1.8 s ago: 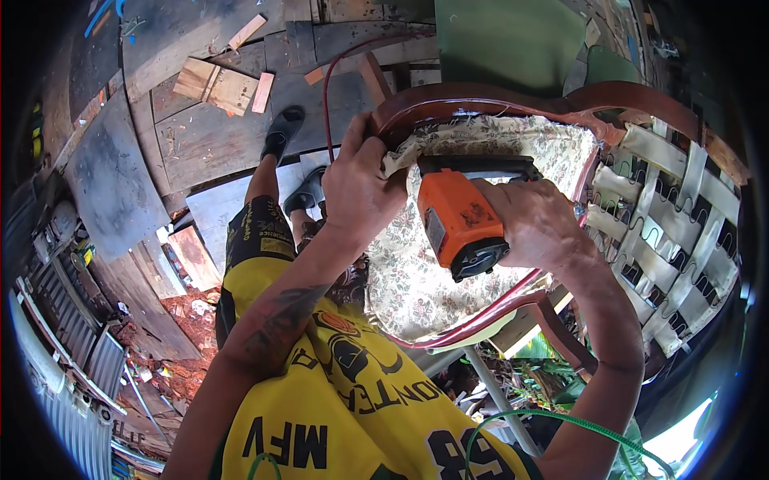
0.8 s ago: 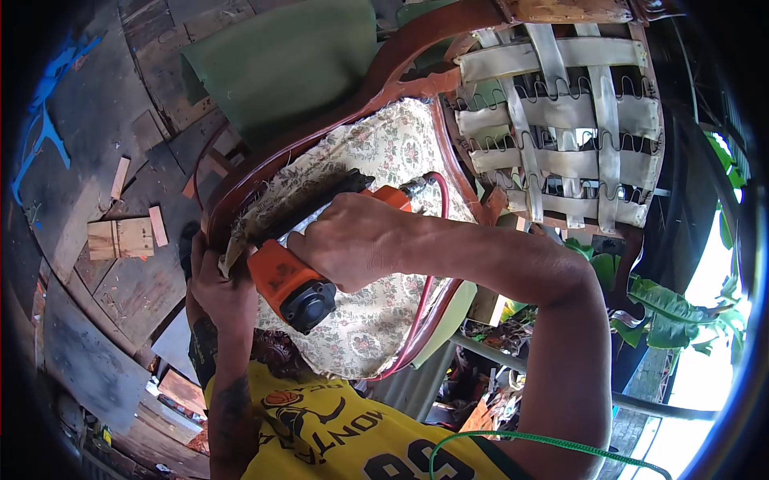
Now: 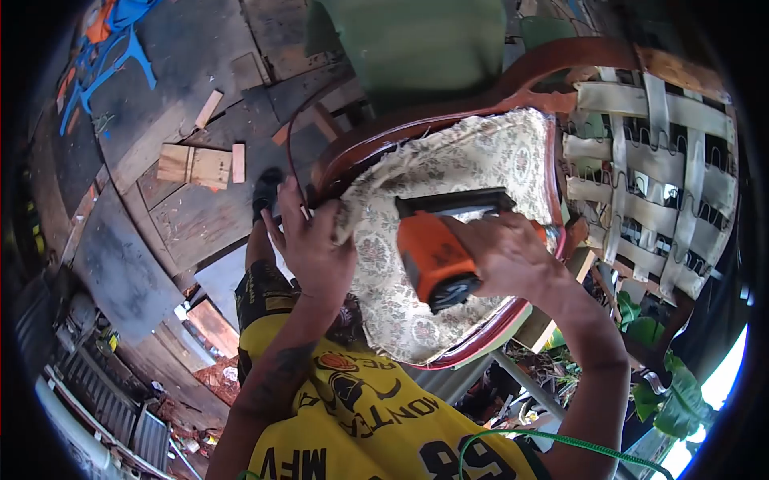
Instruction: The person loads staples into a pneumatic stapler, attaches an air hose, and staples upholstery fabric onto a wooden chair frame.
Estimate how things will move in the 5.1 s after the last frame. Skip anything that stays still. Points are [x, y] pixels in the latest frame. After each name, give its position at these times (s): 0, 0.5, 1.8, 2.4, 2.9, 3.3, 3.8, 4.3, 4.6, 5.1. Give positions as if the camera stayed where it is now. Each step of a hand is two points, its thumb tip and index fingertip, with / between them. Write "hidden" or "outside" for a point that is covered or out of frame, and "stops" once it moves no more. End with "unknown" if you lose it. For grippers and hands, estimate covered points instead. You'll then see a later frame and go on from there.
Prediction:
orange pneumatic stapler: [439, 252] [439, 265] [407, 240] [413, 248] [489, 307] [470, 315] [425, 243] [402, 235] stops
red air hose: [502, 319] [489, 330] [475, 330] [482, 334] [494, 369] [481, 363] [459, 353] [444, 353] stops
left hand: [354, 215]/[338, 207] [359, 246]/[363, 220] [347, 190]/[321, 167] [341, 201]/[321, 173] [351, 251]/[350, 256] [356, 190]/[356, 163] [359, 175]/[344, 158] [351, 172]/[338, 159] [352, 172]/[338, 161] [342, 172]/[340, 153]
right hand: [468, 267]/[449, 217] [458, 281]/[452, 237] [442, 250]/[419, 206] [446, 266]/[421, 210] [468, 339]/[475, 312] [456, 339]/[453, 316] [418, 281]/[417, 260] [406, 271]/[402, 241] stops

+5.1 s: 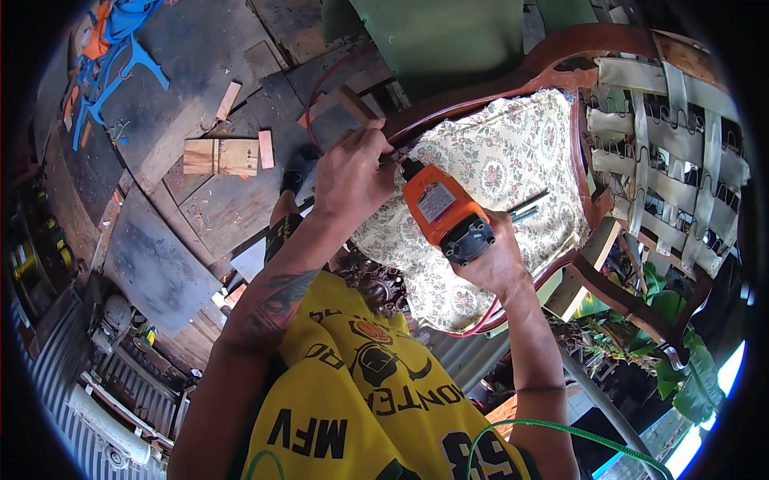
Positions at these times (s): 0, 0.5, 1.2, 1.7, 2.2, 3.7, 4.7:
orange pneumatic stapler: [445, 212] [443, 212] [443, 242] [435, 322] [429, 354] [449, 321] [617, 409]
cream floral upholstery fabric: [481, 204] [481, 202] [495, 193] [494, 208] [498, 221] [489, 197] [473, 197]
red air hose: [485, 322] [489, 320] [547, 305] hidden hidden hidden [538, 402]
left hand: [386, 158]/[383, 140] [394, 158]/[384, 148] [393, 157]/[380, 148] [418, 164]/[418, 132] [433, 178]/[462, 151] [525, 116]/[526, 110] [459, 386]/[502, 360]
right hand: [452, 246]/[450, 222] [450, 246]/[448, 217] [451, 271]/[459, 212] [425, 352]/[441, 320] [416, 370]/[433, 348] [439, 339]/[445, 326] [556, 401]/[571, 385]

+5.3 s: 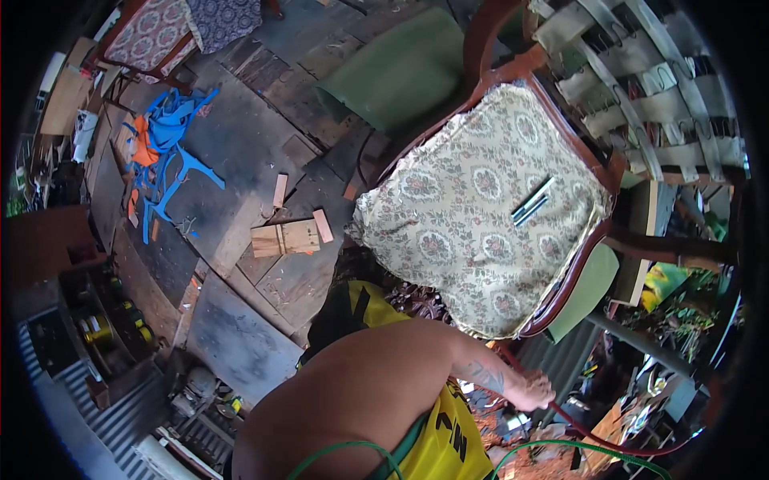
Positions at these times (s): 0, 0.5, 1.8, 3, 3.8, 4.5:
orange pneumatic stapler: [715, 355] hidden [675, 176] [568, 133] [571, 103] [563, 90]
cream floral upholstery fabric: [487, 210] [487, 210] [487, 210] [499, 196] [493, 199] [494, 200]
red air hose: [586, 433] hidden [659, 302] hidden [609, 171] [598, 171]
left hand: [535, 409]/[538, 395] [553, 477]/[556, 468] [524, 172]/[528, 160] [510, 96]/[511, 91] [521, 85]/[513, 73] [518, 72]/[513, 69]
right hand: [573, 390]/[587, 373] [586, 385]/[601, 369] [661, 190]/[665, 183] [560, 145]/[564, 138] [567, 114]/[564, 116] [560, 105]/[558, 111]

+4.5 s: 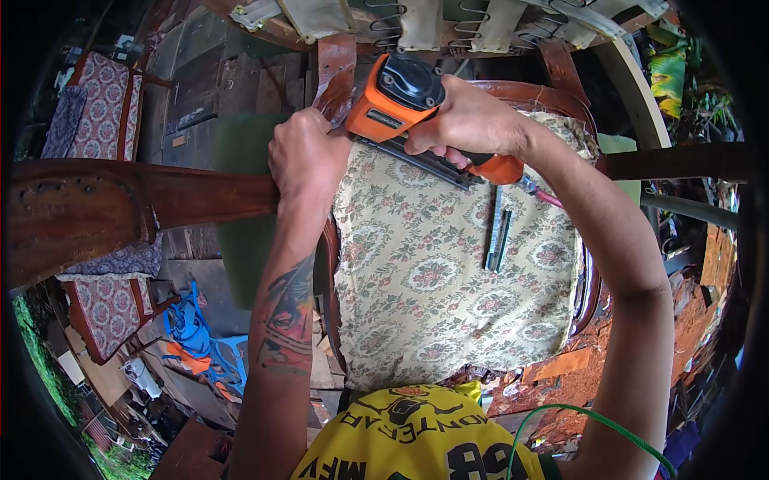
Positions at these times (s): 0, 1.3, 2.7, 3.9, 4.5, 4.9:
orange pneumatic stapler: [399, 104] [431, 116] [423, 124] [389, 131] [385, 138] [423, 154]
red air hose: [549, 199] [567, 209] [566, 211] hidden hidden hidden
left hand: [333, 133]/[325, 133] [351, 185]/[352, 179] [343, 149]/[318, 149] [326, 148]/[318, 143] [326, 150]/[316, 142] [354, 188]/[333, 181]
right hand: [417, 146]/[424, 145] [446, 165]/[445, 155] [448, 166]/[442, 159] [419, 170]/[426, 164] [411, 174]/[404, 158] [448, 199]/[440, 175]

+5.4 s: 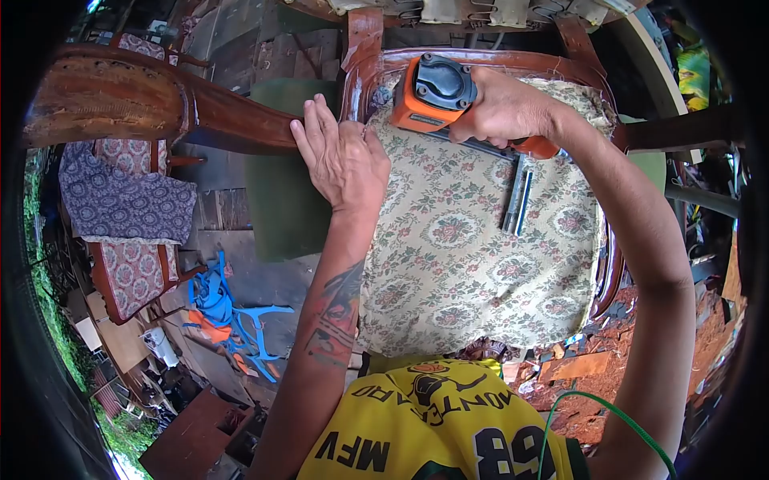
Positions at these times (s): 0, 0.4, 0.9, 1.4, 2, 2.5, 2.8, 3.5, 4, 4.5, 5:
orange pneumatic stapler: [434, 97] [436, 94] [416, 101] [407, 106] [410, 106] [440, 126] [448, 138] [450, 128] [422, 133] [418, 129] [415, 132]
cream floral upholstery fabric: [478, 216] [476, 214] [469, 217] [453, 218] [449, 214] [458, 215] [465, 219] [467, 218] [456, 219] [446, 221] [445, 224]
left hand: [371, 133]/[355, 130] [379, 133]/[359, 127] [365, 134]/[352, 135] [359, 136]/[350, 134] [359, 134]/[349, 134] [373, 162]/[357, 166] [371, 160]/[358, 166] [380, 163]/[362, 160] [376, 167]/[357, 162] stops
right hand: [462, 136]/[467, 133] [462, 131]/[470, 117] [440, 133]/[436, 119] [426, 140]/[418, 113] [425, 141]/[411, 111] [461, 169]/[455, 140] [466, 179]/[463, 153] [466, 175]/[460, 143] [446, 173]/[440, 140] [438, 171]/[426, 139] [432, 166]/[420, 138]

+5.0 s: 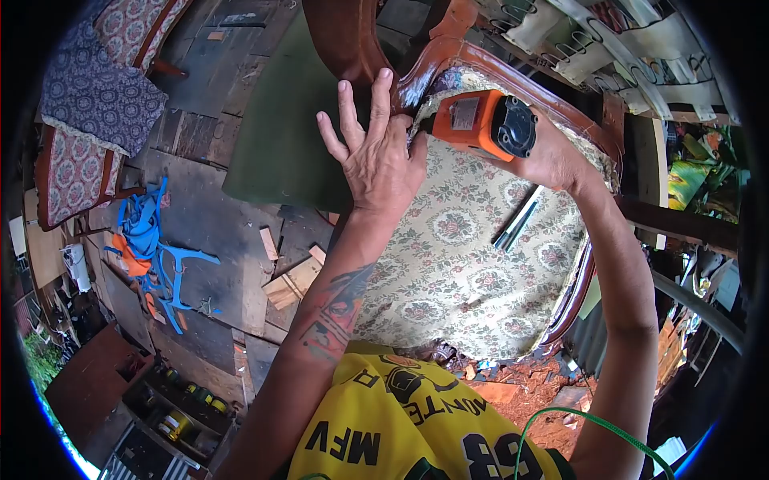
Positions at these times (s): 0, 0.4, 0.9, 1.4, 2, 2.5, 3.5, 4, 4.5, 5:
orange pneumatic stapler: [483, 125] [498, 142] [490, 150] [476, 147] [477, 148] [473, 175] [467, 173] [464, 205] [458, 201] [460, 226]
cream floral upholstery fabric: [472, 218] [481, 219] [473, 221] [468, 222] [466, 221] [462, 225] [457, 228] [448, 238] [446, 239] [442, 245]
left hand: [421, 136]/[405, 130] [417, 156]/[400, 139] [416, 159]/[395, 135] [412, 160]/[395, 137] [413, 162]/[395, 135] [404, 182]/[390, 145] [402, 185]/[390, 145] [393, 202]/[385, 153] [393, 202]/[385, 155] [383, 221]/[375, 174]
right hand: [487, 161]/[483, 132] [499, 187]/[502, 157] [490, 193]/[491, 164] [478, 190]/[474, 154] [480, 190]/[474, 152] [472, 215]/[470, 186] [468, 207]/[467, 180] [465, 237]/[463, 216] [454, 235]/[454, 206] [457, 255]/[455, 235]

